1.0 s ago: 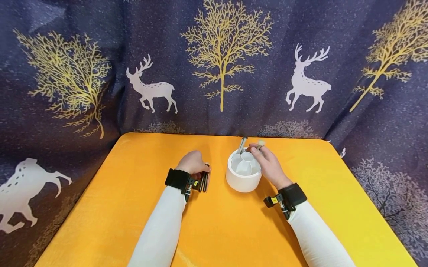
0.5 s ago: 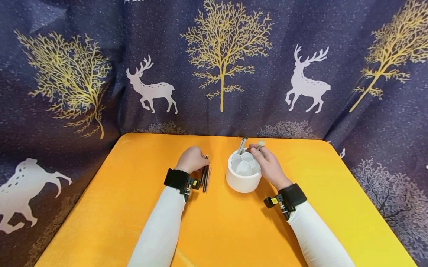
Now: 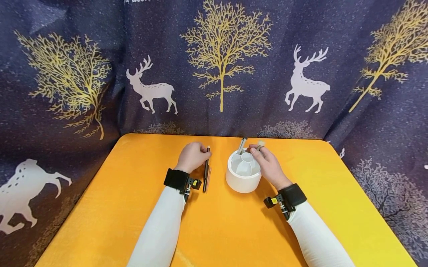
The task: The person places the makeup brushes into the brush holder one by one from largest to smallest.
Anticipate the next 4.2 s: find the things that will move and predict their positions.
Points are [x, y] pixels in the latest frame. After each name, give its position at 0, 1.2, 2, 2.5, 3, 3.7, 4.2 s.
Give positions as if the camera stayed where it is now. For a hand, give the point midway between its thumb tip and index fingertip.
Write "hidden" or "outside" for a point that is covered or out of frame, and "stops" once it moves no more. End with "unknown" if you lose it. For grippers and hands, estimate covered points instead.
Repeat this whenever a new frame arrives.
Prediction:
large black makeup brush: [207, 162] [217, 146] [225, 147] [230, 151] [232, 155] [232, 164] [232, 164]
left hand: [206, 156] [215, 137] [223, 138] [230, 143] [233, 146] [223, 141] [214, 142]

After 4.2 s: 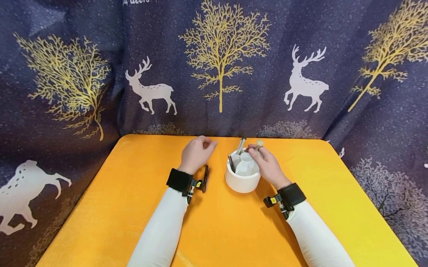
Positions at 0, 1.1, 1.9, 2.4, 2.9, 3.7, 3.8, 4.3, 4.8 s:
medium black makeup brush: [205, 179] [205, 179] [205, 179] [205, 179] [205, 179] [204, 179] [204, 179] [205, 176] [207, 170]
left hand: [213, 143] [206, 154] [205, 167] [206, 173] [205, 175] [205, 175] [204, 175] [204, 172] [205, 167]

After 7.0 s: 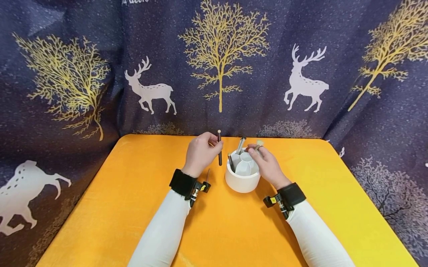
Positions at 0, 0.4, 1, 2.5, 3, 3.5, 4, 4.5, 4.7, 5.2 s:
medium black makeup brush: [220, 148] [225, 149] [231, 153] [234, 169] stops
left hand: [219, 142] [223, 143] [229, 148] [211, 148] [210, 154] [207, 165] [207, 172] [207, 175] stops

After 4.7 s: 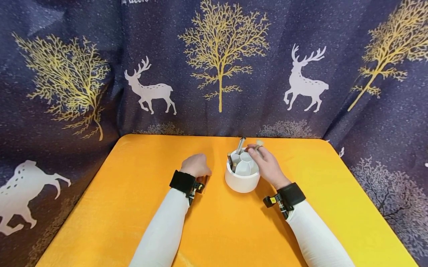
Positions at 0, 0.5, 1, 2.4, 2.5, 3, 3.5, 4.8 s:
thin pink makeup brush: [207, 179] [207, 180] [207, 179] [211, 171] [212, 169] [217, 158] [220, 153] [231, 156]
left hand: [206, 175] [205, 175] [206, 175] [212, 166] [213, 163] [216, 149] [219, 145] [230, 146]

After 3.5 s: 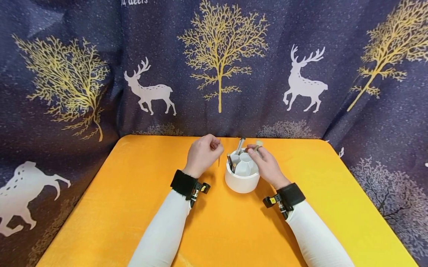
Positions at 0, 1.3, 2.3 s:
thin pink makeup brush: [219, 154] [230, 156] [233, 164]
left hand: [218, 145] [229, 146] [233, 149]

